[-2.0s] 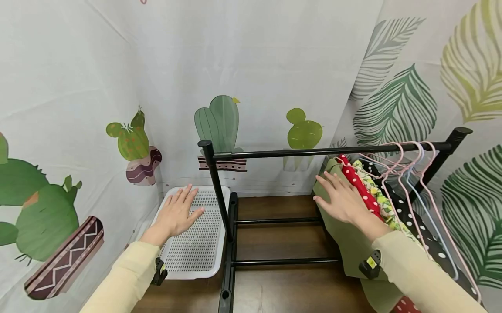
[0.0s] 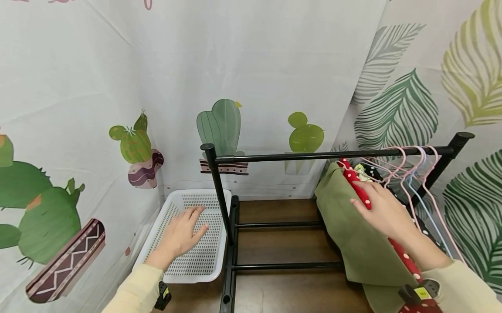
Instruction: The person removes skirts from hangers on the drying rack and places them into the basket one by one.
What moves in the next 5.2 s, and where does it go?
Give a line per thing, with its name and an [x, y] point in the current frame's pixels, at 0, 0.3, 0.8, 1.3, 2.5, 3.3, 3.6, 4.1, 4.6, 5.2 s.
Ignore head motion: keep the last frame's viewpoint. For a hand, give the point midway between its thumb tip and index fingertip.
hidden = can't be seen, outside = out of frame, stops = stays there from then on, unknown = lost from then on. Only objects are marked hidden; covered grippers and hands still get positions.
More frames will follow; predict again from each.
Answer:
pink wire hanger: [389, 180] [389, 180] [389, 180] [389, 180] [385, 184] [381, 183] [382, 184] [378, 183] [373, 181] [368, 181]
left hand: [207, 216] [209, 219] [212, 223] [218, 227] [237, 234] [242, 237] [242, 239] [246, 245] [250, 250] [252, 252]
right hand: [356, 192] [373, 186] [392, 180] [396, 180] [386, 186] [387, 187] [387, 187] [383, 187] [379, 184] [377, 181]

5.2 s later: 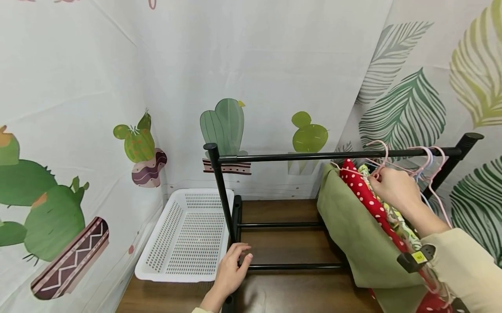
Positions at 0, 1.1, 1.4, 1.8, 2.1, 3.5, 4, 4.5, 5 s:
olive green skirt: [362, 240] [359, 240] [355, 239] [349, 239] [345, 239] [322, 239] [314, 241] [307, 240] [305, 239]
pink wire hanger: [374, 183] [363, 185] [357, 184] [350, 184] [345, 184] [318, 186] [310, 187] [303, 187] [302, 187]
left hand: [254, 252] [257, 253] [260, 251] [266, 248] [267, 248] [282, 249] [288, 251] [283, 246] [280, 243]
right hand: [382, 182] [367, 182] [361, 181] [353, 180] [347, 181] [317, 181] [310, 183] [302, 182] [302, 182]

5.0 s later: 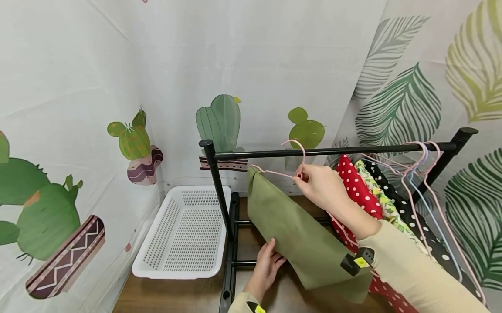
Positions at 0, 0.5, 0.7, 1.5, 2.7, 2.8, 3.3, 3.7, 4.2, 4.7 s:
olive green skirt: [302, 236] [296, 236] [294, 236] [291, 239] [287, 238] stops
pink wire hanger: [299, 183] [297, 183] [298, 184] [303, 186] [311, 186] [311, 186] [312, 186] stops
left hand: [277, 240] [271, 237] [268, 236] [260, 237] [255, 239] [254, 239] [250, 240] [247, 242] [247, 245] [242, 245]
right hand: [299, 178] [297, 179] [298, 179] [301, 182] [310, 183] [310, 182] [312, 183] [314, 183] stops

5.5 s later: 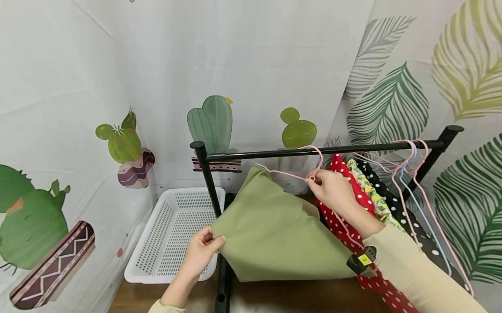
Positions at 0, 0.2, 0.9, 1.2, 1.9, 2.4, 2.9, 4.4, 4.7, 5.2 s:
olive green skirt: [276, 233] [275, 233] [273, 231] [270, 230] [246, 225] [234, 223] [217, 228] [157, 225] [162, 231] [174, 240]
left hand: [225, 239] [222, 238] [209, 232] [203, 227] [187, 217] [175, 207] [153, 204] [98, 172] [107, 181] [141, 201]

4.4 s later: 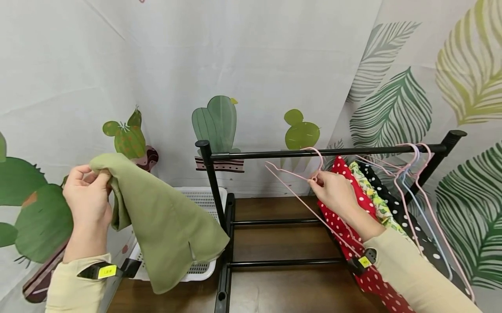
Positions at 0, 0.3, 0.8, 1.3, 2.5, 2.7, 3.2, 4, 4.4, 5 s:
olive green skirt: [163, 222] [167, 227] [178, 237] [182, 242] [189, 238] [190, 239] [195, 230] stops
pink wire hanger: [312, 193] [312, 193] [311, 193] [304, 192] [282, 192] [278, 192] [270, 190] [256, 191] [252, 192] [250, 194]
left hand: [105, 169] [114, 177] [145, 198] [159, 215] [187, 220] [187, 220] [184, 219] [192, 224] [198, 229] [204, 234]
right hand: [315, 184] [315, 184] [314, 184] [307, 180] [283, 179] [279, 179] [271, 178] [258, 181] [253, 183] [251, 185]

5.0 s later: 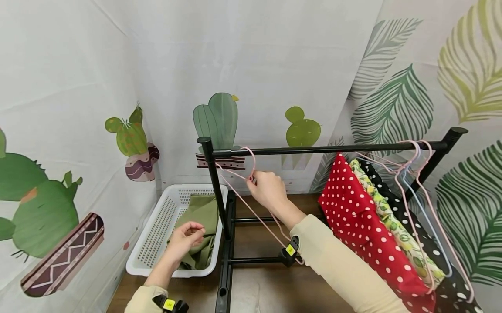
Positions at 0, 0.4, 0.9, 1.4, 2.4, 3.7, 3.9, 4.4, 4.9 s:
left hand: [205, 231] [207, 235] [215, 242] [220, 247] [223, 248] [222, 244] stops
right hand: [252, 182] [249, 183] [247, 184] [250, 184] [263, 185] [320, 193] [329, 192] [358, 188] [381, 186]

